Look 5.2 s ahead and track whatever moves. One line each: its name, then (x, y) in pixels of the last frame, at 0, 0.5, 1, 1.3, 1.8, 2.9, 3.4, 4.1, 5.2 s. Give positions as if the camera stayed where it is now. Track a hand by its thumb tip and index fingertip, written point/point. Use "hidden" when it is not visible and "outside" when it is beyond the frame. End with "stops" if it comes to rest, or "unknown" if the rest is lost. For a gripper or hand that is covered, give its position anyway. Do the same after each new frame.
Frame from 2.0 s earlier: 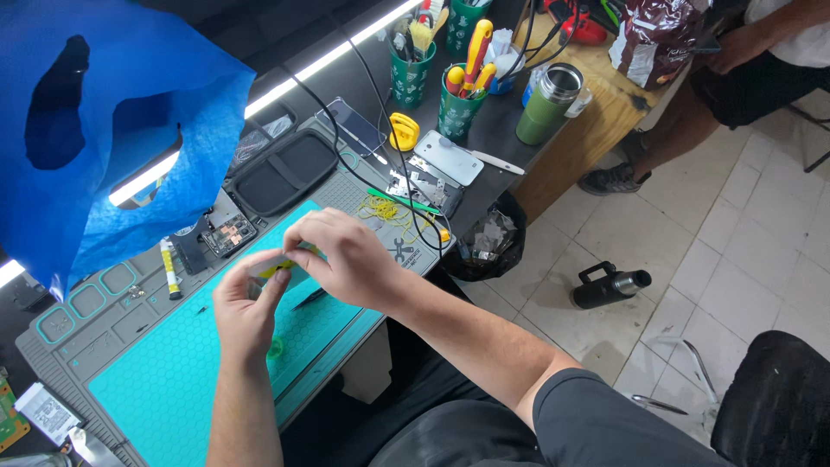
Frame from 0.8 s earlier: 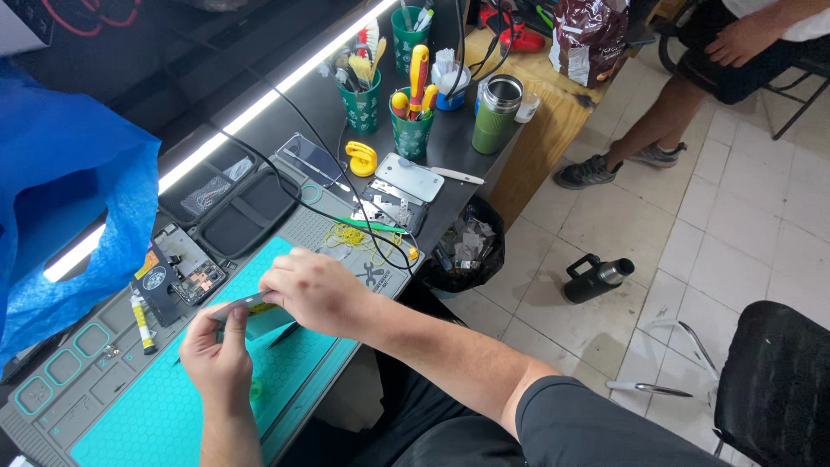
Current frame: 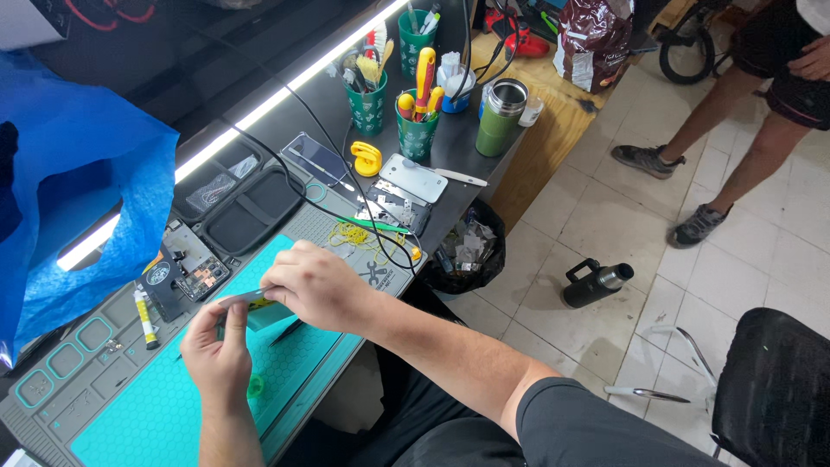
battery in silver antistatic bag with yellow label: (261, 307) (260, 309) (257, 310) (252, 315) (273, 303) (278, 300) (282, 288) (283, 301) (193, 430)
left hand: (240, 302)/(244, 300) (242, 304)/(247, 303) (238, 305)/(243, 298) (216, 302)/(224, 303) (241, 295)/(245, 298) (240, 299)/(250, 320) (265, 302)/(263, 299) (246, 299)/(254, 310) (203, 453)/(182, 447)
right hand: (264, 293)/(268, 290) (267, 301)/(270, 295) (269, 297)/(273, 293) (274, 314)/(283, 310) (286, 284)/(280, 279) (301, 283)/(300, 248) (303, 276)/(306, 238) (301, 285)/(301, 249) (209, 399)/(173, 367)

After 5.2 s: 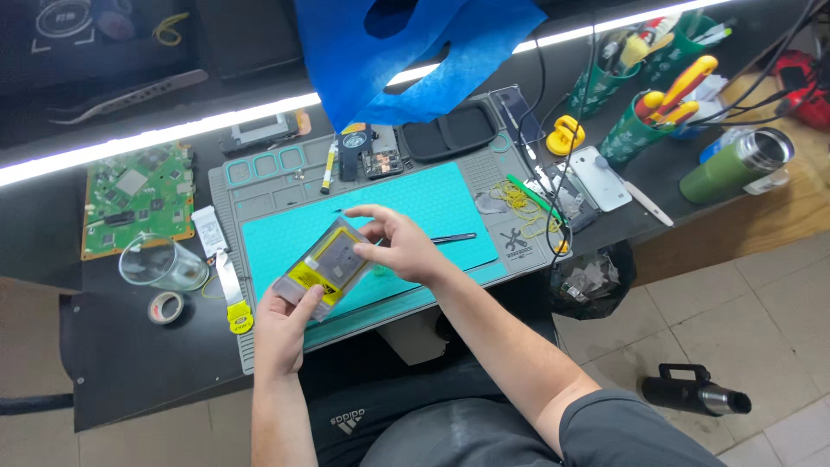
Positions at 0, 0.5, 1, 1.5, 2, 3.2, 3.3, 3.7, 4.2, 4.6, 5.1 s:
battery in silver antistatic bag with yellow label: (326, 266) (296, 270) stops
metal pry blade with yellow T-MAX handle: (232, 293) (232, 293) (232, 293) (324, 267) (363, 222) (380, 247) (381, 245) (378, 248) (363, 246) (369, 240) (376, 240)
left hand: (320, 288)/(307, 273) (311, 292)/(295, 303) (245, 314)/(219, 312) (322, 294)/(320, 283) (343, 226)/(339, 212) (367, 265)/(379, 238) (367, 264)/(379, 238) (365, 265)/(379, 239) (346, 247)/(351, 231) (351, 242)/(349, 226) (326, 295)/(313, 267)
right hand: (354, 251)/(342, 211) (368, 249)/(361, 219) (404, 230)/(399, 222) (392, 243)/(397, 216) (410, 221)/(404, 226) (408, 226)/(405, 229) (408, 226)/(405, 228) (405, 227)/(401, 225) (394, 244)/(396, 237) (397, 241)/(399, 233) (408, 235)/(407, 235)

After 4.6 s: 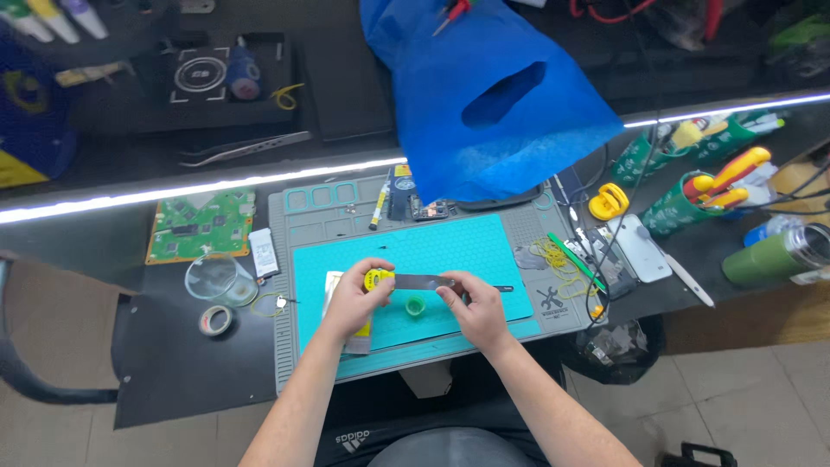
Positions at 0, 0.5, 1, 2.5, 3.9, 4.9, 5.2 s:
battery in silver antistatic bag with yellow label: (345, 315) (345, 304) (324, 306) (278, 327) stops
metal pry blade with yellow T-MAX handle: (410, 282) (417, 283) (418, 284) (389, 298) (396, 297) (405, 286) (474, 310)
dark blue Samsung phone: hidden hidden hidden hidden outside (305, 306) (364, 340)
left hand: (393, 281)/(392, 265) (363, 330)/(354, 300) (334, 331)/(305, 303) (370, 299)/(361, 296) outside unknown
right hand: (437, 286)/(439, 279) (448, 282)/(447, 282) (448, 281)/(446, 282) (430, 288)/(421, 291) (430, 290)/(427, 302) (440, 275)/(437, 283) (478, 251)/(476, 257)

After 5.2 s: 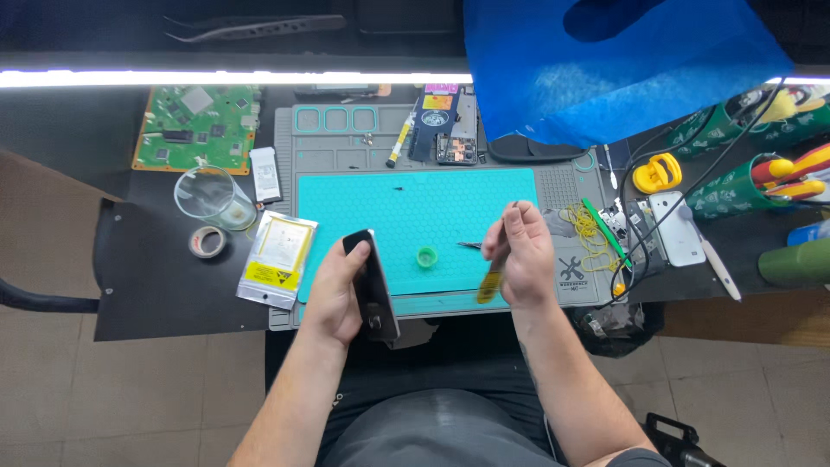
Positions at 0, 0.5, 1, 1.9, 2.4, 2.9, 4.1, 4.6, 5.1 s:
metal pry blade with yellow T-MAX handle: (494, 271) (485, 255) (525, 259) (455, 168) (451, 174) (446, 185) (424, 176) (415, 171) (412, 172)
dark blue Samsung phone: (371, 285) (388, 254) (387, 255) (405, 266) (421, 264) stops
left hand: (365, 247)/(362, 242) (415, 255)/(378, 207) (401, 281)/(369, 220) (401, 319)/(389, 226) (431, 311)/(392, 227) (412, 270)/(388, 231) (424, 284)/(385, 228) (395, 222)/(384, 199) (406, 190)/(391, 180)
right hand: (511, 208)/(506, 215) (474, 221)/(469, 214) (505, 233)/(505, 203) (431, 206)/(429, 194) (418, 207)/(422, 199) (417, 209)/(421, 204) (410, 209)/(412, 192) (411, 212)/(416, 168) (410, 211)/(419, 153)

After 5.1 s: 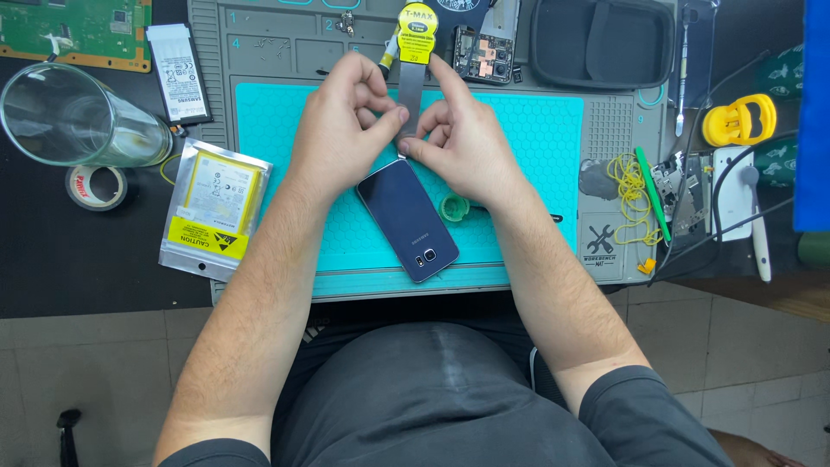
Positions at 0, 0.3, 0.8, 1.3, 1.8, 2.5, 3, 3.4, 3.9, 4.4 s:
metal pry blade with yellow T-MAX handle: (411, 86) (408, 86) (398, 87) (393, 100) (390, 99) (408, 84) (419, 100) stops
left hand: (401, 114)/(380, 98) (402, 119)/(380, 101) (400, 120)/(384, 102) (385, 102)/(370, 91) (380, 104)/(370, 91) (401, 115)/(375, 88) (409, 126)/(382, 96) (410, 128)/(384, 97) (391, 144)/(385, 97) (387, 188)/(395, 123)
right hand: (404, 144)/(424, 53) (436, 126)/(451, 70) (439, 132)/(439, 112) (419, 159)/(413, 146) (391, 191)/(409, 164) (408, 143)/(408, 136) (411, 147)/(413, 141) stops

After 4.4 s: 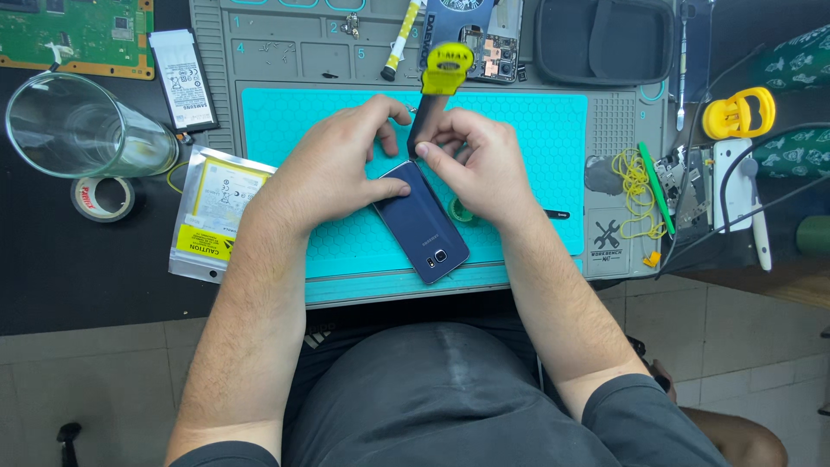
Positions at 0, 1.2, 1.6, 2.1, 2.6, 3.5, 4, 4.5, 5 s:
metal pry blade with yellow T-MAX handle: (432, 102) (417, 94) stops
dark blue Samsung phone: (420, 222) (427, 227) (427, 227) (427, 227) (427, 227) (441, 237) (432, 226) (427, 224) (423, 216)
black plastic pry card: (603, 175) hidden hidden hidden hidden (595, 169) (604, 175) (610, 151) (466, 149)
left hand: (399, 190)/(407, 124) (395, 135)/(397, 108) (406, 135)/(403, 113) (532, 229)/(535, 190) (599, 260)/(566, 270) (469, 218)/(470, 198) (424, 215)/(426, 193) (411, 215)/(412, 192) (437, 275)/(393, 164)
right hand: (420, 147)/(428, 139) (434, 154)/(440, 119) (493, 217)/(487, 184) (567, 273)/(572, 248) (625, 304)/(625, 280) (588, 188)/(601, 171) (597, 188)/(609, 162) (603, 149)/(601, 141) (455, 151)/(447, 132)

